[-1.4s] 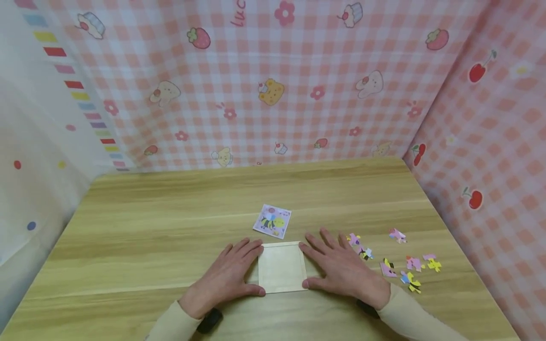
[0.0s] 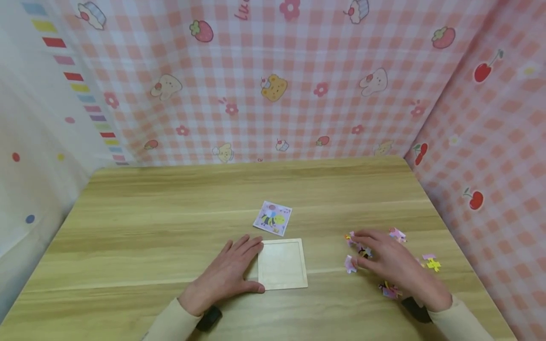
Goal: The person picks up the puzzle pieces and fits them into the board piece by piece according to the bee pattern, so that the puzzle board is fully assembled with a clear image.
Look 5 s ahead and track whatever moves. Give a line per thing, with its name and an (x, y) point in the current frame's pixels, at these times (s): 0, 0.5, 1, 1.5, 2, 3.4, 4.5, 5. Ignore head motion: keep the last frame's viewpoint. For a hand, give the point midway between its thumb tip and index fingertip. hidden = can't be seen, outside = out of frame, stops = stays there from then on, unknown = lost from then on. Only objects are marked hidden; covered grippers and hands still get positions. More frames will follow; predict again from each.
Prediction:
pink corner puzzle piece with red marking: (351, 264) (351, 264) (349, 266) (337, 264) (316, 253) (270, 251) stops
right hand: (346, 246) (345, 261) (344, 262) (332, 258) (313, 246) (270, 241) (267, 243) (266, 242)

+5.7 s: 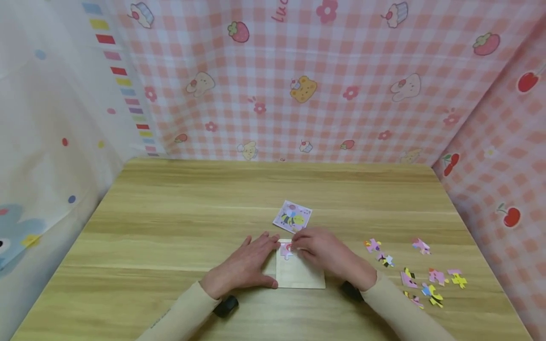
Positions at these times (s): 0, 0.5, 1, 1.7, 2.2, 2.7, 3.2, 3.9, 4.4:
right hand: (293, 246) (292, 253) (291, 250) (305, 242) (332, 233) (355, 230) (379, 228) (403, 228) (411, 232)

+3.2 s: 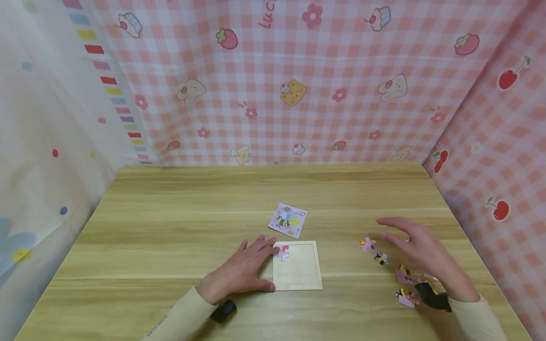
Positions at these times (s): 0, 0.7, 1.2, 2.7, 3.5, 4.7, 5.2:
pink edge puzzle piece with red tab: (415, 243) (415, 243) (415, 243) (414, 243) (400, 243) (372, 243) (357, 248)
right hand: (373, 226) (397, 225) (405, 230) (406, 238) (394, 237) (368, 237) (354, 241)

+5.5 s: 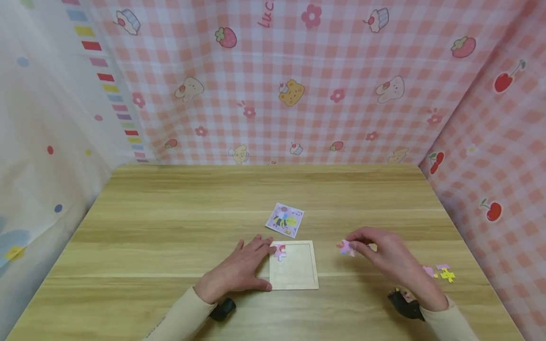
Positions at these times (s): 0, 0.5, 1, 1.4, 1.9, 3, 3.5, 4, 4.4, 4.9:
pink edge puzzle piece with red tab: (346, 247) (333, 246) (323, 243) (313, 241) (298, 245) (291, 250) stops
right hand: (343, 240) (330, 239) (320, 236) (310, 235) (297, 238) (290, 243) (289, 242) (288, 243) (293, 242) (293, 256)

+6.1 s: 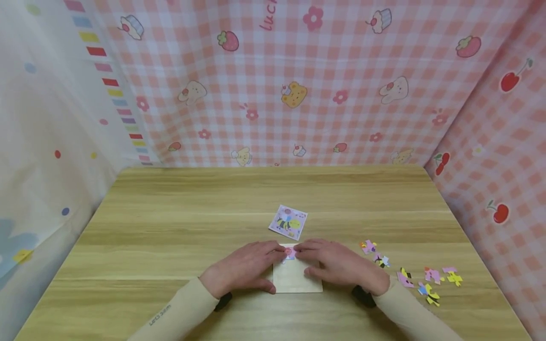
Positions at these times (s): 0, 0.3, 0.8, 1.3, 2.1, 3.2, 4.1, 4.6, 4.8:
pink corner puzzle piece with yellow tab: (433, 276) (433, 276) (433, 276) (433, 276) (433, 276) (433, 276) (433, 275) (423, 263) (414, 259)
right hand: (297, 258) (305, 250) (347, 237) (364, 235) (401, 237) (417, 266) (419, 266) (413, 254) (405, 250)

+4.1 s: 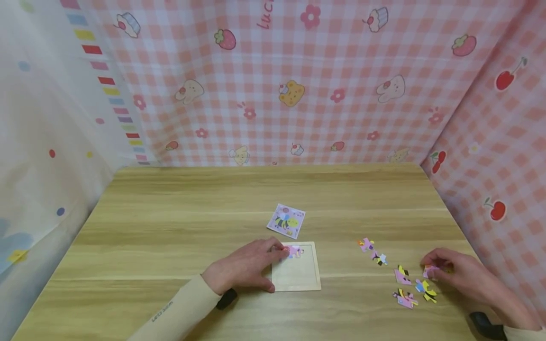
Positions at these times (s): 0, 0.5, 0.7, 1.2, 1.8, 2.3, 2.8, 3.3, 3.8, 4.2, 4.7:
pink corner puzzle piece with yellow tab: (430, 272) (420, 260) (411, 256) (396, 252) (377, 250) (364, 251) (351, 248) (339, 243) (329, 242) (321, 243) (313, 247)
right hand: (417, 264) (410, 251) (403, 248) (389, 244) (372, 243) (358, 244) (348, 242) (338, 237) (328, 237) (321, 238) (313, 240)

